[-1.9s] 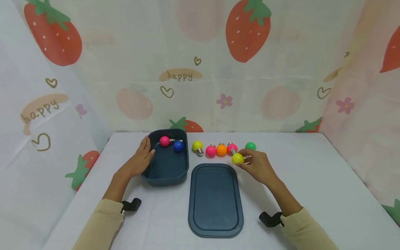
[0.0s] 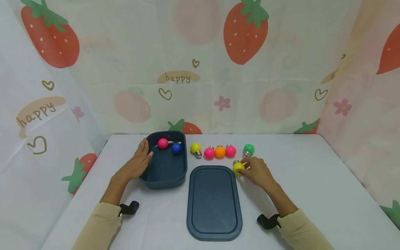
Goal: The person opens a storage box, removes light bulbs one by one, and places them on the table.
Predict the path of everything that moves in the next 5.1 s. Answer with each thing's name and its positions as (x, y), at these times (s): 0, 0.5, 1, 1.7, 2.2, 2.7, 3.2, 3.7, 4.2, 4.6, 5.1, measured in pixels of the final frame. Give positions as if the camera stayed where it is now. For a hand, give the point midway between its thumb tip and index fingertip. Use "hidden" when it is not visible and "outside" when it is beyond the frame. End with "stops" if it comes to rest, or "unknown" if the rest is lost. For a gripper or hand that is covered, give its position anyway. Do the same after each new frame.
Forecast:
blue light bulb: (177, 148) (177, 148) (177, 148) (177, 148) (177, 148) (177, 148) (177, 148) hidden hidden hidden (169, 151)
right hand: (234, 164) (238, 157) (232, 157) (214, 157) (196, 147) (181, 144) (170, 146) (169, 147) (172, 149) (172, 150) (169, 150)

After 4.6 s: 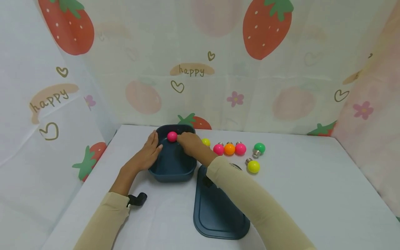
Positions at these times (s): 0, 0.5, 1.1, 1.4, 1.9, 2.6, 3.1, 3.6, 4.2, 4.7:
blue light bulb: hidden (178, 145) (180, 145) (184, 147) (197, 149) (223, 154) (240, 157) (253, 158) (261, 158) (264, 160)
right hand: (181, 145) (178, 144) (178, 144) (182, 145) (194, 147) (219, 152) (235, 155) (247, 157) (254, 157) (257, 158)

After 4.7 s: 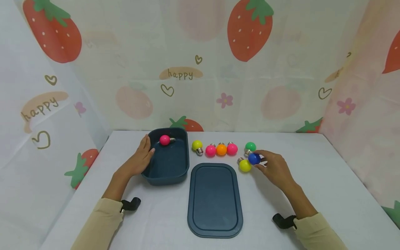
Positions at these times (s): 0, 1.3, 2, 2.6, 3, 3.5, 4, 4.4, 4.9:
blue light bulb: (254, 158) (253, 164) stops
right hand: (248, 156) (247, 162) (247, 165) (248, 161) (247, 158) (240, 159) (224, 157) (205, 152) (187, 145)

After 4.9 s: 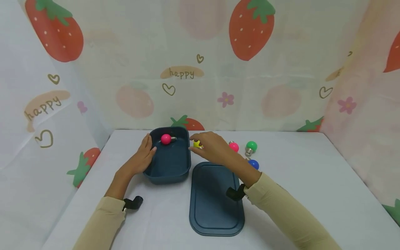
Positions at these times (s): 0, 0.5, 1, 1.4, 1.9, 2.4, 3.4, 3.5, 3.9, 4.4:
pink light bulb: (166, 139) (166, 139) (166, 139) (166, 140) (166, 140) (165, 140) (168, 144) (169, 143) (174, 142) (179, 142)
right hand: (188, 144) (175, 141) (168, 141) (165, 141) (164, 140) (163, 143) (165, 143) (166, 141) (171, 140) (176, 139)

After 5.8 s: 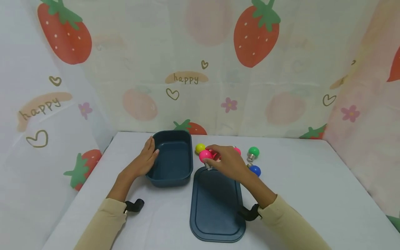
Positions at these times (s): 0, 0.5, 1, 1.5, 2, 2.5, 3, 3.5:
pink light bulb: (206, 157) (217, 160) (232, 160) (246, 161) (255, 160) (264, 159) (268, 161) (265, 164)
right hand: (203, 154) (213, 156) (227, 156) (241, 158) (250, 157) (258, 155) (262, 157) (260, 159)

